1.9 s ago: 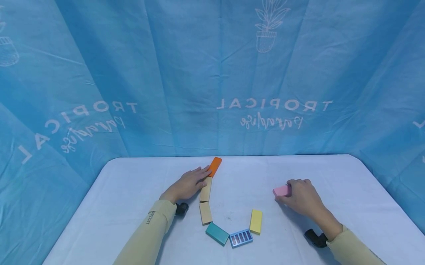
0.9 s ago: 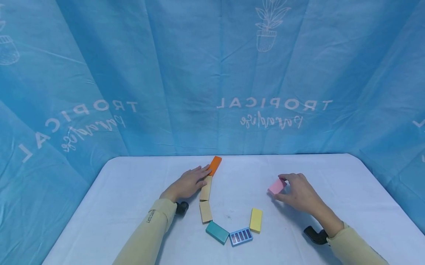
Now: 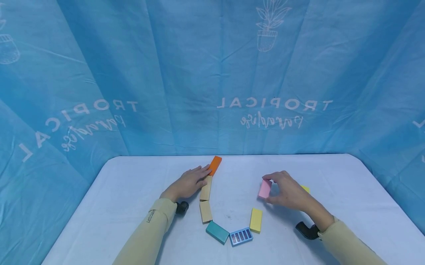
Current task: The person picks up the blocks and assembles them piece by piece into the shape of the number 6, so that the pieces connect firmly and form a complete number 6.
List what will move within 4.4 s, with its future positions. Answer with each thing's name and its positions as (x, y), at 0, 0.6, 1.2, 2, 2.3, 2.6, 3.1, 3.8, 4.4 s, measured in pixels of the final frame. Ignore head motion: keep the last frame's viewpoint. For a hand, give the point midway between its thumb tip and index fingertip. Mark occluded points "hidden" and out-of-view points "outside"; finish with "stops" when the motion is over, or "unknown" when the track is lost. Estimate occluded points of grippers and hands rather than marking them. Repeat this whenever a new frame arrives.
pink block: (265, 189) (258, 192) (253, 195) (251, 196) (250, 197) stops
right hand: (259, 188) (252, 191) (247, 195) (245, 196) stops

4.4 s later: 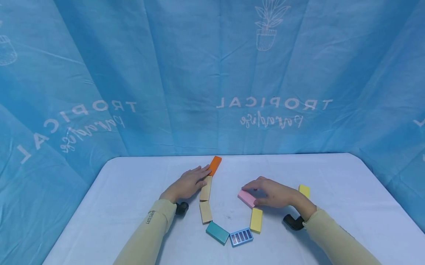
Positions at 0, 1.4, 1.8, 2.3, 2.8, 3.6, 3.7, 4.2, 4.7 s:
right hand: (242, 196) (256, 187) (267, 185) (278, 184) (286, 186) (294, 194) (294, 194) (295, 195) (292, 192)

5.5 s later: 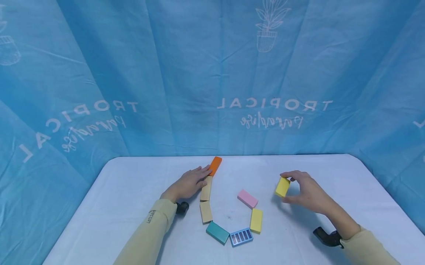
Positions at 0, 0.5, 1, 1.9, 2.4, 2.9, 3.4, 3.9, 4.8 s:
yellow block: (282, 188) (271, 188) (260, 186) (240, 191) (232, 193) (224, 195) (220, 198) stops
right hand: (275, 187) (265, 187) (254, 186) (234, 191) (226, 194) (219, 195) (216, 198) (216, 197) (219, 196)

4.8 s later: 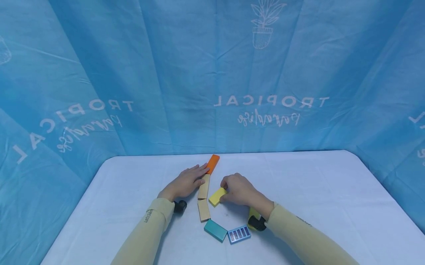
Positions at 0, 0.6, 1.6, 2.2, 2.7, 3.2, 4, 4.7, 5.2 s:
pink block: hidden hidden (245, 196) (245, 197) (245, 196) (241, 194) (238, 198) stops
right hand: (216, 194) (216, 194) (240, 194) (240, 195) (240, 195) (236, 193) (233, 197) (233, 196) (242, 199)

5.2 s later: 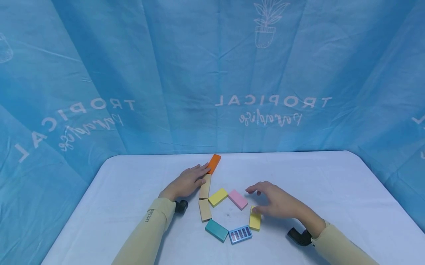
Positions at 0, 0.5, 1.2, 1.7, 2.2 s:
right hand: (244, 200) (249, 214) stops

